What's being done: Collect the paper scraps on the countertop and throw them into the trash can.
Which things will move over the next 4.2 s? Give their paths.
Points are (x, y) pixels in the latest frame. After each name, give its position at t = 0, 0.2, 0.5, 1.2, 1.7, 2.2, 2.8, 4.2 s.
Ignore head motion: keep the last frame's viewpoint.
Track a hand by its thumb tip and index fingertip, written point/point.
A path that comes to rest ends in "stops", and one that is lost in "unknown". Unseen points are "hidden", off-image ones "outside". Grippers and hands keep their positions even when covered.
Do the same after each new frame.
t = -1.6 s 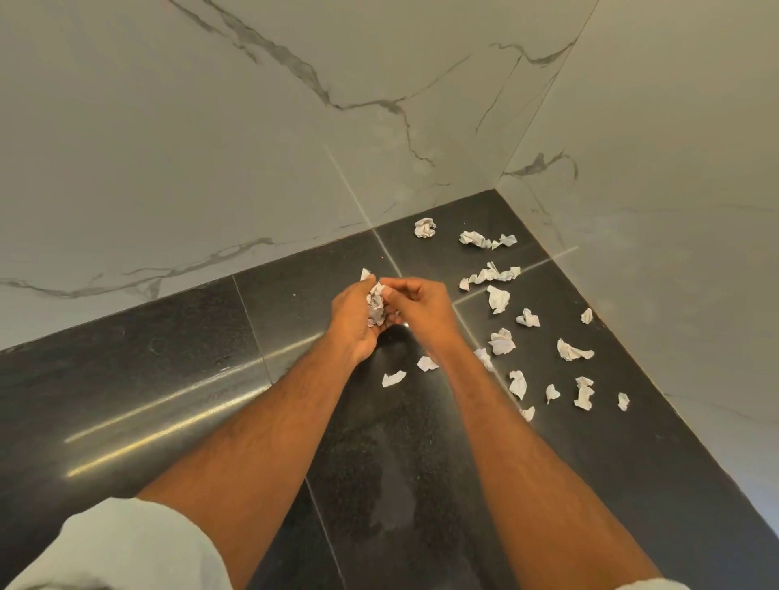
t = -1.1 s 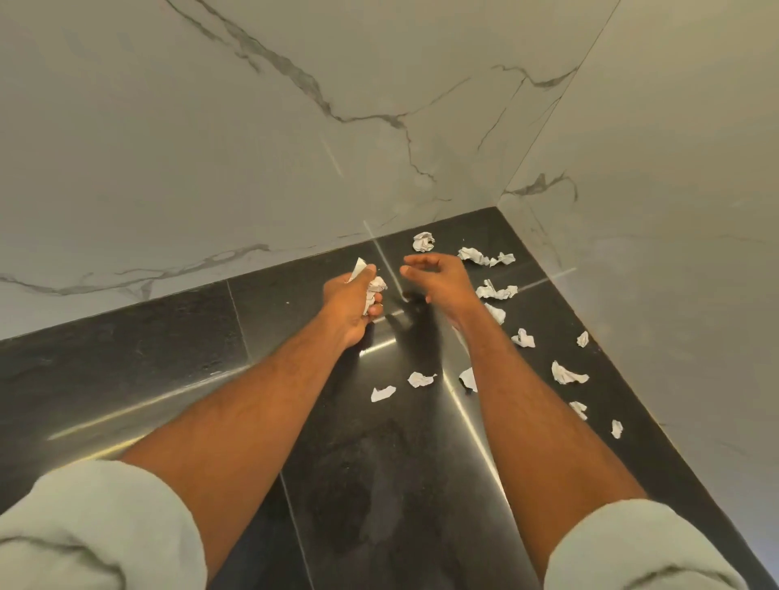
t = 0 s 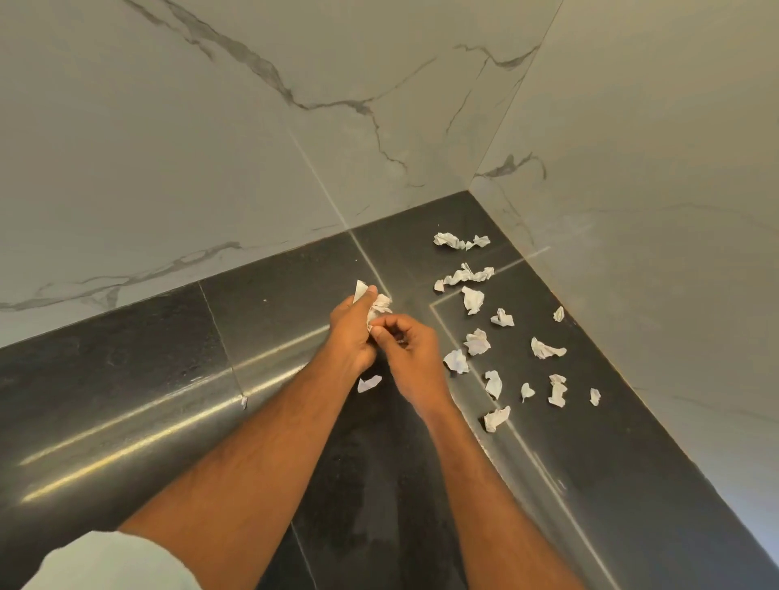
bunch of crumpled paper scraps: (374, 300) (371, 303) (363, 301) (358, 307) (385, 317) (392, 313) (374, 318) (346, 548)
twisted white paper scrap: (450, 241) (450, 241) (450, 241) (433, 251) (387, 335) hidden hidden hidden
long twisted paper strip: (464, 276) (464, 276) (464, 276) (464, 276) (464, 276) (464, 276) (439, 281) outside
crumpled white paper scrap: (472, 299) (472, 299) (472, 299) (472, 299) (472, 299) (472, 299) hidden outside
left hand: (379, 292)/(382, 297) (372, 293)/(376, 299) (365, 285)/(364, 293) (360, 291)/(358, 300) (390, 305)/(391, 310) (393, 294)/(393, 303) (378, 297)/(376, 304) (359, 519)/(354, 532)
right hand: (377, 329)/(368, 326) (371, 332)/(362, 330) (396, 313)/(395, 309) (448, 267)/(438, 269) (388, 342)/(382, 341) (385, 350)/(415, 340) (429, 289)/(436, 275) outside/(373, 580)

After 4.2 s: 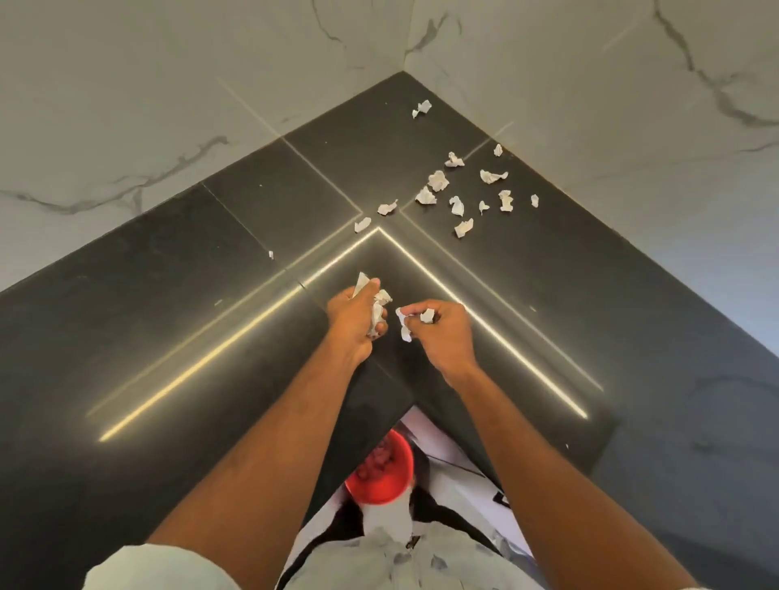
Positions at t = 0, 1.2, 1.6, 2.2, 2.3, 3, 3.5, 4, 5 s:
bunch of crumpled paper scraps: (376, 304) (398, 527) (387, 491) hidden hidden hidden hidden hidden hidden
long twisted paper strip: (405, 324) (419, 551) (397, 499) hidden hidden hidden hidden hidden hidden
crumpled white paper scrap: (427, 316) (436, 533) hidden hidden hidden hidden hidden hidden hidden
crumpled white paper scrap: (463, 228) (463, 228) (463, 228) (463, 228) (463, 228) (463, 228) (463, 228) (461, 231) (436, 219)
left hand: (380, 284)/(379, 294) (395, 507)/(396, 511) (378, 470)/(385, 479) (365, 474)/(376, 477) (374, 482)/(383, 486) (419, 401)/(422, 411) (415, 294)/(419, 308) (421, 235)/(429, 247) (434, 187)/(447, 202)
right hand: (408, 322)/(399, 311) (411, 541)/(412, 527) (390, 482)/(387, 477) (397, 487)/(391, 477) (397, 489)/(391, 485) (443, 424)/(432, 420) (455, 314)/(447, 307) (469, 234)/(462, 222) (510, 216)/(507, 188)

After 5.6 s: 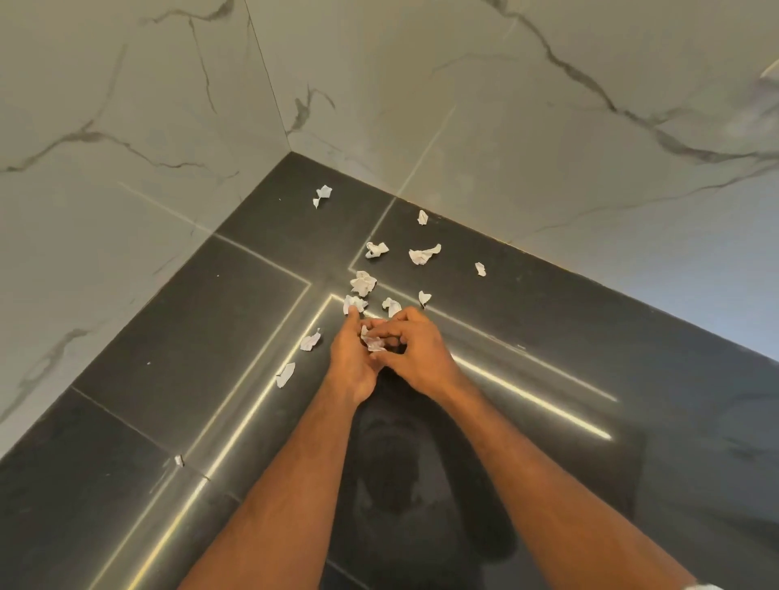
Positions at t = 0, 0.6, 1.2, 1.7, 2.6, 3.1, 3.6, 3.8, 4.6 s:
curved white paper scrap: (424, 254) (424, 254) (410, 267) hidden hidden hidden hidden hidden hidden
crumpled white paper scrap: (370, 339) (376, 332) (358, 313) (342, 297) (315, 269) (298, 280) (307, 309) (314, 333) (341, 398)
left hand: (357, 308)/(385, 324) (370, 299)/(387, 318) (335, 277)/(370, 293) (347, 255)/(372, 269) (291, 230)/(319, 241) (276, 240)/(291, 258) (285, 267)/(305, 288) (285, 298)/(316, 317) (339, 353)/(336, 375)
right hand: (374, 356)/(367, 329) (483, 281)/(471, 275) (420, 267)/(416, 273) (359, 302)/(351, 295) (311, 252)/(308, 244) (328, 213)/(317, 206) (396, 272)/(377, 278) (400, 291)/(390, 290) (340, 392)/(354, 353)

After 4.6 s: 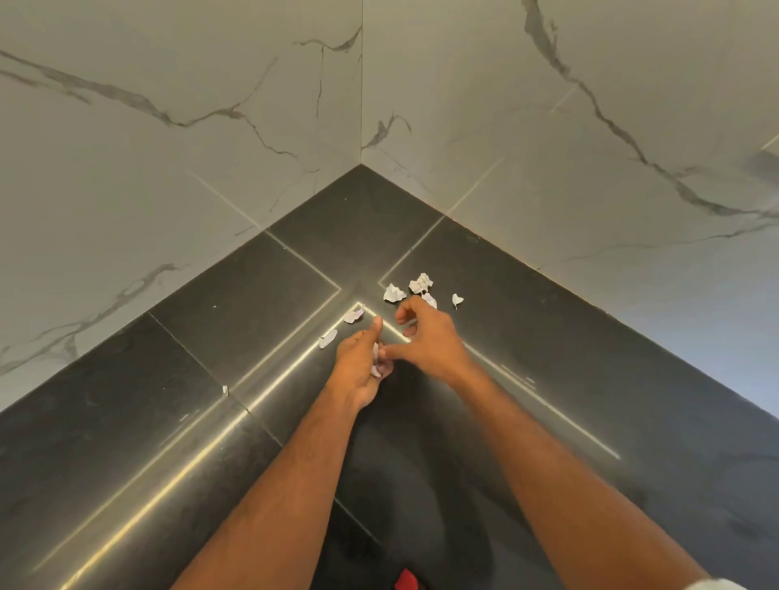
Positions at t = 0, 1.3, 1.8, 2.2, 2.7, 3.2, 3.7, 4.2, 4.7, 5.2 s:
round crumpled paper scrap: (421, 283) (361, 354) hidden hidden hidden hidden hidden hidden hidden hidden
crumpled white paper scrap: (430, 300) (430, 300) (430, 300) (430, 320) hidden hidden hidden hidden hidden hidden
crumpled white paper scrap: (377, 360) (363, 363) (373, 353) (373, 356) (369, 360) (342, 364) (296, 372) (296, 382) (308, 457) outside
crumpled white paper scrap: (393, 293) (361, 354) hidden hidden hidden hidden hidden hidden hidden hidden
narrow white paper scrap: (327, 338) (327, 338) (327, 338) (327, 338) (327, 338) (327, 338) (327, 338) (330, 343) (371, 416) (368, 555)
left hand: (384, 321)/(378, 338) (341, 314)/(374, 339) (367, 309)/(370, 334) (370, 315)/(370, 341) (365, 316)/(368, 345) (326, 314)/(357, 330) (291, 332)/(293, 356) (290, 343)/(295, 367) (302, 399)/(305, 436) (325, 531)/(323, 576)
right hand: (381, 350)/(399, 321) (376, 355)/(360, 349) (391, 356)/(389, 328) (442, 321)/(428, 318) (457, 309)/(450, 309) (342, 356)/(339, 353) (363, 304)/(358, 293) (336, 343)/(325, 338) (378, 419)/(368, 413) (374, 562)/(357, 561)

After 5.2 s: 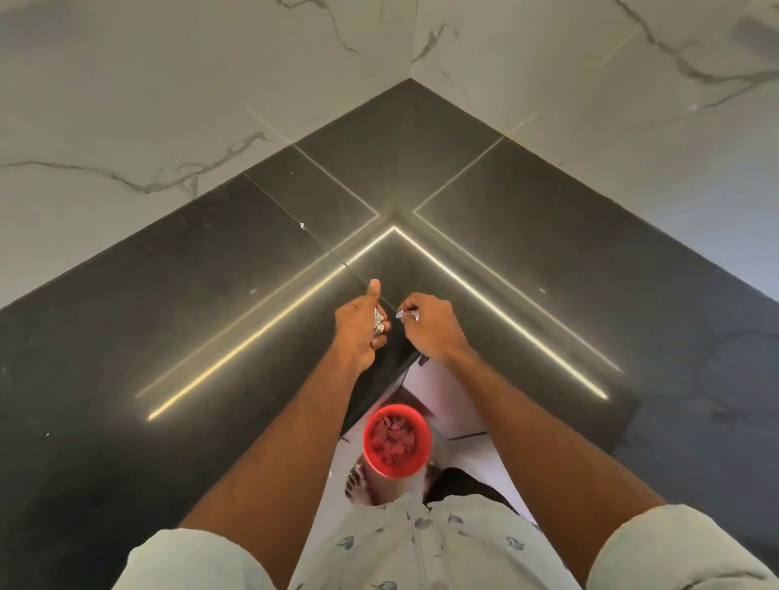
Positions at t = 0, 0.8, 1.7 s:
crumpled white paper scrap: (379, 321) (413, 472) (403, 438)
narrow white paper scrap: (408, 314) (439, 464) hidden
left hand: (381, 281)/(379, 306) (401, 441)/(416, 455) (388, 426)/(398, 431)
right hand: (412, 312)/(400, 312) (441, 475)/(430, 463) (421, 440)/(411, 435)

